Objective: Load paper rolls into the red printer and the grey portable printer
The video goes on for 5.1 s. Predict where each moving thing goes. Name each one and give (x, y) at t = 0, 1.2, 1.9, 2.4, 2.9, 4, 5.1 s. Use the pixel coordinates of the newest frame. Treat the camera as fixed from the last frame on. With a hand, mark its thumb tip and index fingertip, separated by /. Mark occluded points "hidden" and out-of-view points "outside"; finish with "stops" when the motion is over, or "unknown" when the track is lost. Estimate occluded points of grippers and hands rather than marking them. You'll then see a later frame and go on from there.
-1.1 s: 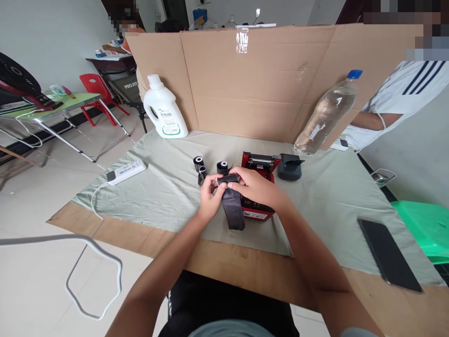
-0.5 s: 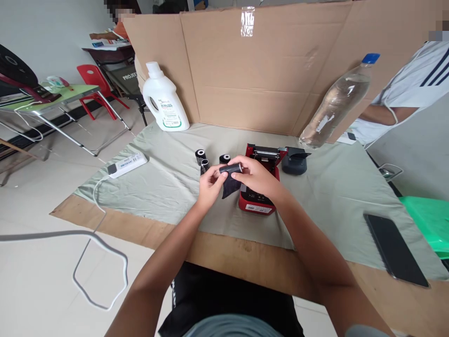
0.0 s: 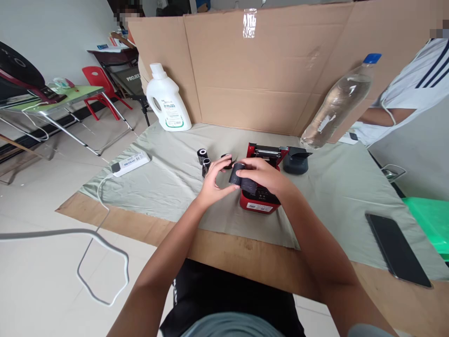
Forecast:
black paper roll: (238, 174) (234, 176) (206, 157) (218, 142) (221, 149) hidden (223, 150)
black paper roll: (227, 159) (227, 159) (227, 159) (227, 159) (227, 159) (229, 142) (263, 176)
left hand: (239, 187)/(233, 164) (238, 187)/(231, 164) (208, 150)/(205, 155) (223, 136)/(218, 139) (225, 143)/(221, 146) (227, 146)/(226, 141) (251, 221)/(259, 195)
right hand: (236, 173)/(236, 175) (250, 167)/(244, 164) (207, 207)/(202, 203) (191, 241)/(191, 244) (191, 242)/(191, 245) (200, 230)/(201, 236) (272, 178)/(270, 179)

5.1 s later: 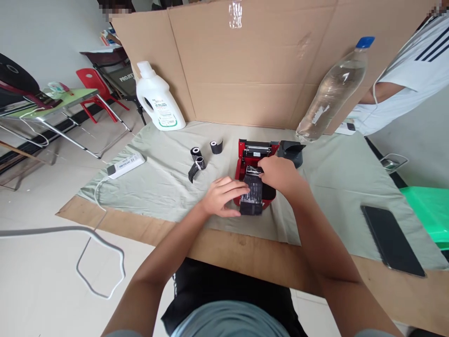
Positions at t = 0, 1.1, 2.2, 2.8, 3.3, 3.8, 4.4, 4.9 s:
red printer with black lid: (256, 175) (255, 177) (254, 179) (254, 182) (255, 146) stops
grey portable printer: (290, 153) (290, 153) (290, 153) (290, 153) (290, 153) (283, 152) (289, 152) (268, 186)
left hand: (241, 217)/(249, 191) (249, 205)/(256, 201) (253, 205)/(255, 202) (240, 202)/(242, 167) (250, 164)/(252, 136) unknown
right hand: (264, 174)/(262, 175) (268, 147)/(262, 148) (260, 180)/(264, 153) (266, 194)/(269, 175) (256, 161)/(265, 140) (273, 156)/(284, 141) (278, 162)/(301, 155) (257, 200)/(282, 183)

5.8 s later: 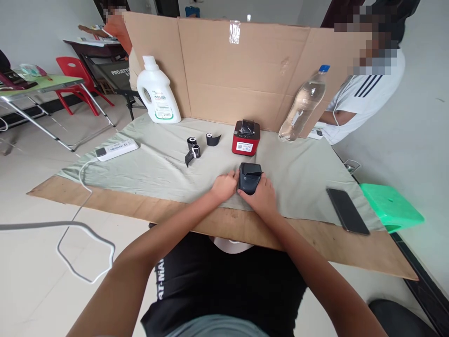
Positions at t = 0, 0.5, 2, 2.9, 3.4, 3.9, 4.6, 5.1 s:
black paper roll: hidden hidden (248, 172) (226, 161) (226, 157) (226, 158) (226, 156) (221, 157)
left hand: (234, 181)/(238, 170) (232, 180)/(239, 170) (237, 183)/(251, 181) (227, 162)/(223, 156) (223, 159)/(221, 152) (222, 158)/(220, 155) (224, 162)/(221, 151) (221, 158)/(214, 149)
right hand: (240, 191)/(260, 173) (240, 193)/(260, 171) (252, 173)/(251, 172) (231, 162)/(231, 164) (229, 161)/(226, 160) (227, 163)/(226, 160) (227, 156)/(228, 152) (224, 161)/(225, 152)

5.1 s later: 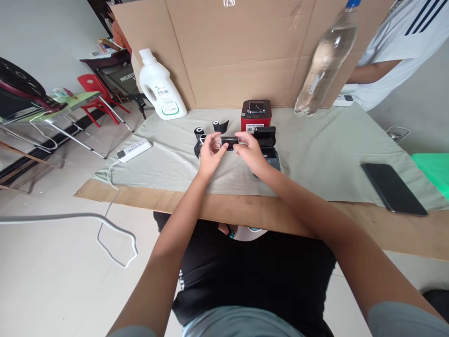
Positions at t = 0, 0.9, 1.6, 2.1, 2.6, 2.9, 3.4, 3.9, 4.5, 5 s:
black paper roll: (229, 142) (212, 149) stops
black paper roll: (199, 134) (199, 134) (200, 132) (214, 102) (263, 140) (265, 146) (264, 149) hidden hidden hidden
left hand: (228, 143)/(221, 134) (201, 137)/(199, 129) (196, 134)/(202, 128) (208, 103)/(209, 115) (258, 139)/(256, 146) (259, 153)/(260, 149) (263, 161)/(267, 161) (264, 162)/(267, 162) stops
right hand: (232, 147)/(233, 137) (221, 170)/(218, 159) (221, 169)/(218, 161) (238, 135)/(231, 128) (271, 142)/(267, 141) (275, 150)/(269, 148) (269, 153)/(266, 152) (264, 143)/(260, 137) (265, 155)/(258, 145) (266, 156)/(259, 145)

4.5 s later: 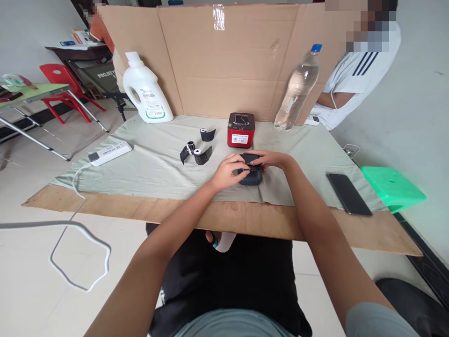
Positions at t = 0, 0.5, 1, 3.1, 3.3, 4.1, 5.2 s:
red printer with black lid: (241, 130) (241, 130) (241, 130) (247, 143) (249, 145) (245, 149) (245, 150)
grey portable printer: (250, 169) (251, 170) (249, 167) (268, 130) stops
left hand: (249, 171)/(250, 170) (249, 172)/(249, 173) (254, 182)/(256, 179) (236, 170)/(232, 145) unknown
right hand: (249, 164)/(243, 154) (250, 164)/(244, 154) (237, 165)/(249, 154) (248, 162)/(263, 142) (248, 166)/(262, 146) (244, 171)/(262, 147) (249, 167)/(254, 148)

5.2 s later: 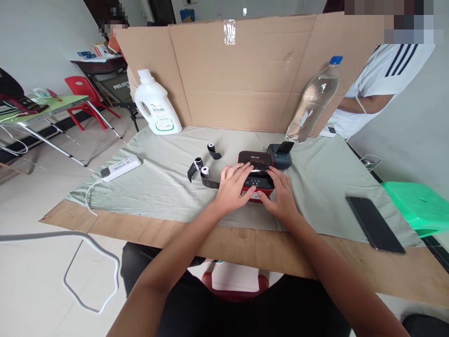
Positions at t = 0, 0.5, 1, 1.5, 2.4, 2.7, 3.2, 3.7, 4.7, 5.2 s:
black paper roll: hidden (253, 174) (253, 174) (253, 170) (245, 167) (242, 166) (229, 165) (224, 165) (225, 170) (225, 169)
left hand: (251, 187)/(253, 169) (244, 193)/(253, 180) (243, 194)/(251, 185) (239, 190)/(247, 183) (228, 177)/(233, 170) (226, 176)/(229, 167) (224, 172)/(220, 164) (224, 171)/(219, 162) (233, 181)/(218, 157) (230, 179)/(219, 158)
right hand: (259, 191)/(265, 171) (271, 148)/(266, 142) (258, 155)/(258, 164) (254, 173)/(251, 174) unknown

